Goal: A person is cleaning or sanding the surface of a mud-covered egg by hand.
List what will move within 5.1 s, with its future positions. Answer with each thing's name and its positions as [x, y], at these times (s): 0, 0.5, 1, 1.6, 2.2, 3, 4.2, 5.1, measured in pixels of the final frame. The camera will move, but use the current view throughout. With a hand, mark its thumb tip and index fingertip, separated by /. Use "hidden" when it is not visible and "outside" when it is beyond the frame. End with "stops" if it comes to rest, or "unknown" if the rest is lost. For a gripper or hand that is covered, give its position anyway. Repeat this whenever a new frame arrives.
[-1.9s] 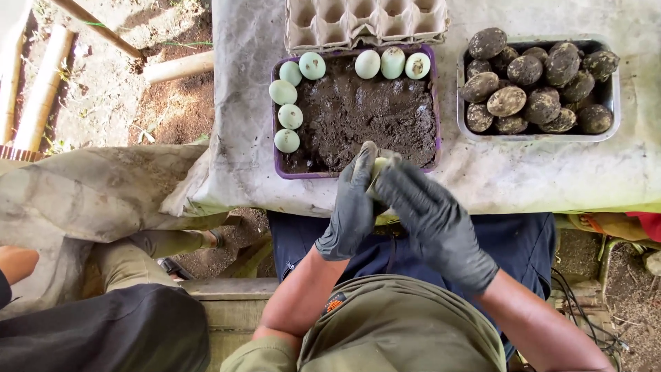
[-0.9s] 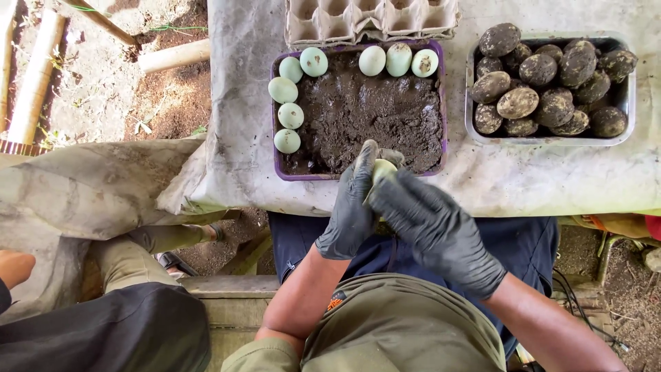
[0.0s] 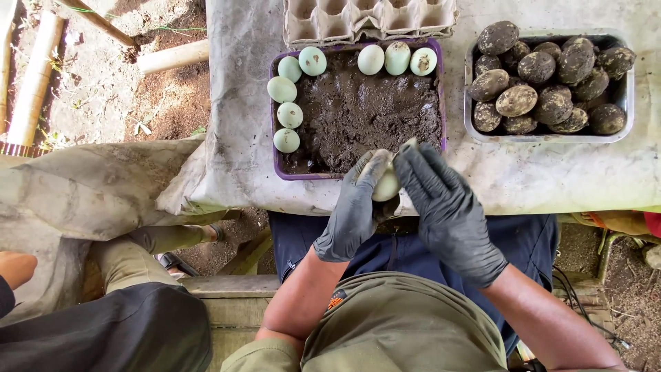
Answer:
pale green duck egg: [386, 183] [389, 180] [386, 186] [401, 191] [389, 175] [389, 181] [385, 172] [393, 177]
small piece of sandpaper: [408, 146] [412, 141] [399, 156] [402, 157] [410, 150] [410, 156] [396, 158] [406, 149]
left hand: [384, 154]/[390, 157] [389, 155]/[395, 159] [379, 149]/[387, 151] [383, 152]/[386, 119] [381, 143]/[394, 160] [395, 155]/[399, 148] [375, 142]/[394, 151] [387, 152]/[393, 168]
right hand: [425, 200]/[392, 166] [430, 206]/[391, 174] [420, 218]/[386, 182] [426, 196]/[399, 165] [418, 209]/[389, 183] [422, 210]/[392, 176] [412, 215]/[385, 187] [429, 202]/[397, 168]

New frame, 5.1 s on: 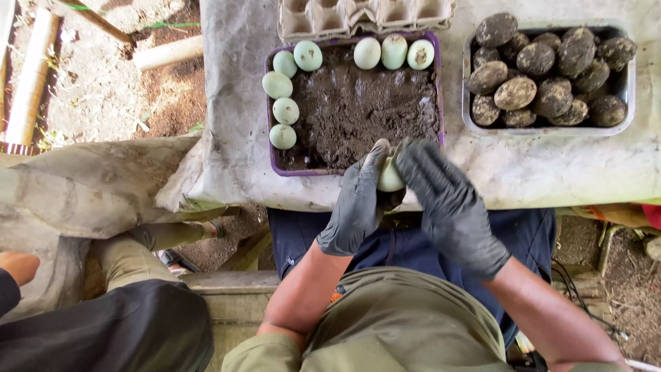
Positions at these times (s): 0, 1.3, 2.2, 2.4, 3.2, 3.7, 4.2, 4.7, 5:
small piece of sandpaper: [403, 146] [411, 139] [408, 137] [395, 152] [379, 185] [403, 150] [407, 141] [408, 149] [405, 147]
left hand: [384, 149]/[391, 165] [390, 142]/[403, 152] [387, 147]/[403, 160] [390, 147]/[397, 143] [386, 144]/[393, 157] [396, 152]/[403, 151] [387, 147]/[402, 151] [383, 148]/[391, 149] [385, 147]/[400, 149]
right hand: [427, 199]/[394, 165] [414, 195]/[390, 164] [422, 197]/[395, 162] [416, 208]/[385, 178] [405, 212]/[382, 192] [427, 205]/[390, 174] [424, 202]/[392, 174] [435, 204]/[400, 162] [423, 203]/[390, 176]

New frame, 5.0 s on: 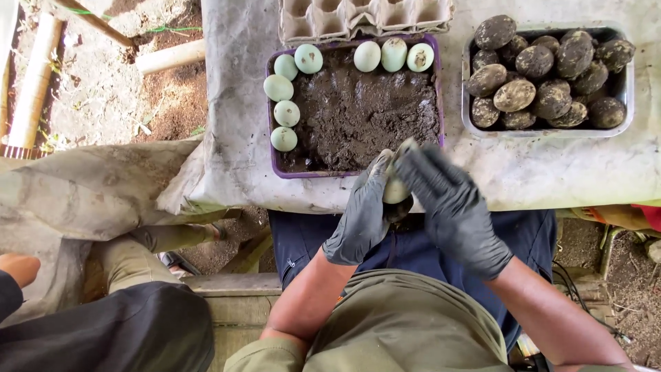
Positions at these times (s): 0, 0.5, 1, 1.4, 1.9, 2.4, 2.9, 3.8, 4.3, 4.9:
small piece of sandpaper: [406, 148] [394, 172] [401, 155] [399, 160] [409, 145] [400, 158] [409, 148] [397, 163] [404, 159] [412, 154]
right hand: [424, 203]/[390, 177] [422, 221]/[383, 191] [429, 202]/[389, 171] [424, 204]/[391, 173] [432, 193]/[400, 161] [424, 206]/[391, 173] [428, 202]/[398, 171] [418, 206]/[388, 184] [424, 213]/[389, 184] [425, 211]/[392, 174]

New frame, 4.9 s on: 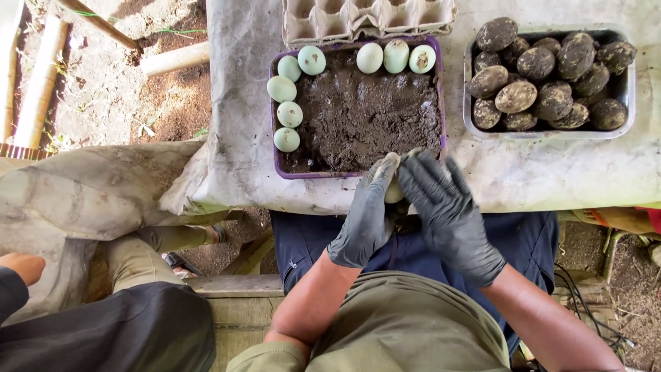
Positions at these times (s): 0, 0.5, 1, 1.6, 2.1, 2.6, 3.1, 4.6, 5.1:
pale green duck egg: [396, 186] [393, 187] [394, 183] [397, 171] [396, 188] [401, 191] [395, 169] [401, 182] [409, 184]
small piece of sandpaper: [413, 154] [407, 160] hidden hidden [413, 154] hidden hidden [409, 153] [421, 143]
left hand: [393, 153]/[402, 161] [392, 151]/[406, 161] [391, 157]/[404, 156] [403, 157]/[422, 156] [393, 163]/[406, 169] [388, 162]/[396, 153] [391, 150]/[399, 143] [395, 157]/[411, 161] [398, 156]/[407, 160]
right hand: [426, 211]/[393, 174] [426, 216]/[390, 183] [422, 215]/[393, 178] [410, 222]/[384, 190] [413, 205]/[394, 176] [426, 199]/[400, 168] [431, 214]/[398, 179] [425, 204]/[401, 164] [435, 192]/[412, 154]

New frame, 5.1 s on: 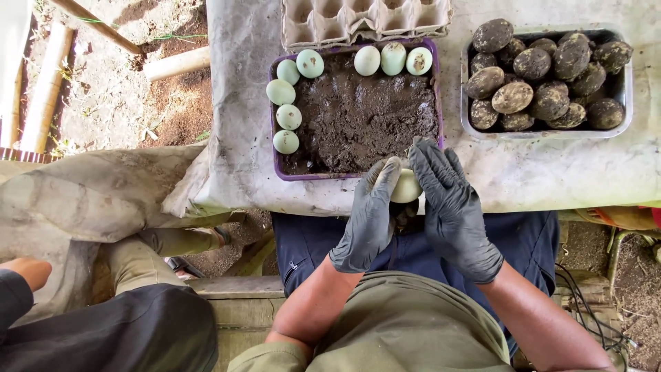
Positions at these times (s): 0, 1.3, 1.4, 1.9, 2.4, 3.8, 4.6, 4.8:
pale green duck egg: [406, 185] [394, 183] [396, 174] [392, 178] [392, 177] [392, 182] [390, 182] [392, 173]
small piece of sandpaper: [417, 144] [415, 159] [414, 159] [405, 161] hidden [414, 162] [418, 156] [410, 163]
left hand: [395, 157]/[404, 161] [384, 147]/[405, 159] [384, 144]/[407, 160] [388, 155]/[403, 158] [392, 157]/[406, 163] [386, 149]/[404, 155] [390, 156]/[397, 159] [384, 149]/[404, 161]
right hand: [431, 192]/[408, 155] [424, 222]/[386, 186] [420, 226]/[382, 191] [408, 216]/[382, 188] [413, 214]/[384, 186] [419, 219]/[387, 186] [423, 211]/[386, 181] [425, 230]/[379, 195]

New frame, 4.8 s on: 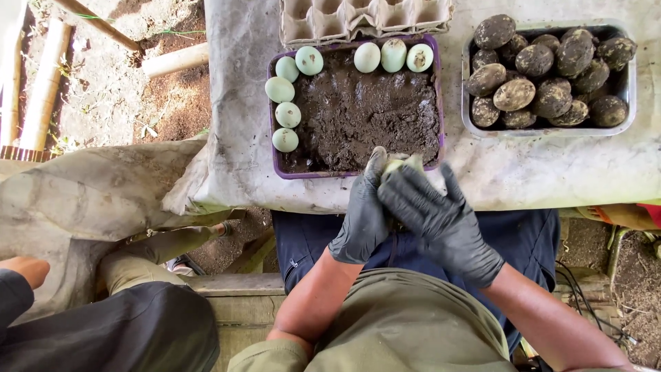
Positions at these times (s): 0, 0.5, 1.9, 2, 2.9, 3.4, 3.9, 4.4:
pale green duck egg: [393, 174] [392, 191] [397, 175] [395, 181] [392, 182] [396, 188] [395, 181] [392, 186]
small piece of sandpaper: [412, 163] [408, 170] [418, 180] [428, 158] [406, 169] [409, 166] [415, 207] [411, 216]
left hand: [385, 149]/[405, 161] [392, 160]/[402, 166] [392, 152]/[404, 160] [387, 155]/[401, 168] [386, 157]/[399, 165] [382, 159]/[401, 173] [394, 156]/[418, 166] [387, 158]/[400, 176]
right hand: [426, 230]/[381, 196] [416, 208]/[393, 183] [413, 216]/[392, 188] [420, 208]/[397, 172] [411, 212]/[386, 185] [412, 215]/[391, 185] [406, 221]/[381, 196] [409, 238]/[378, 208]

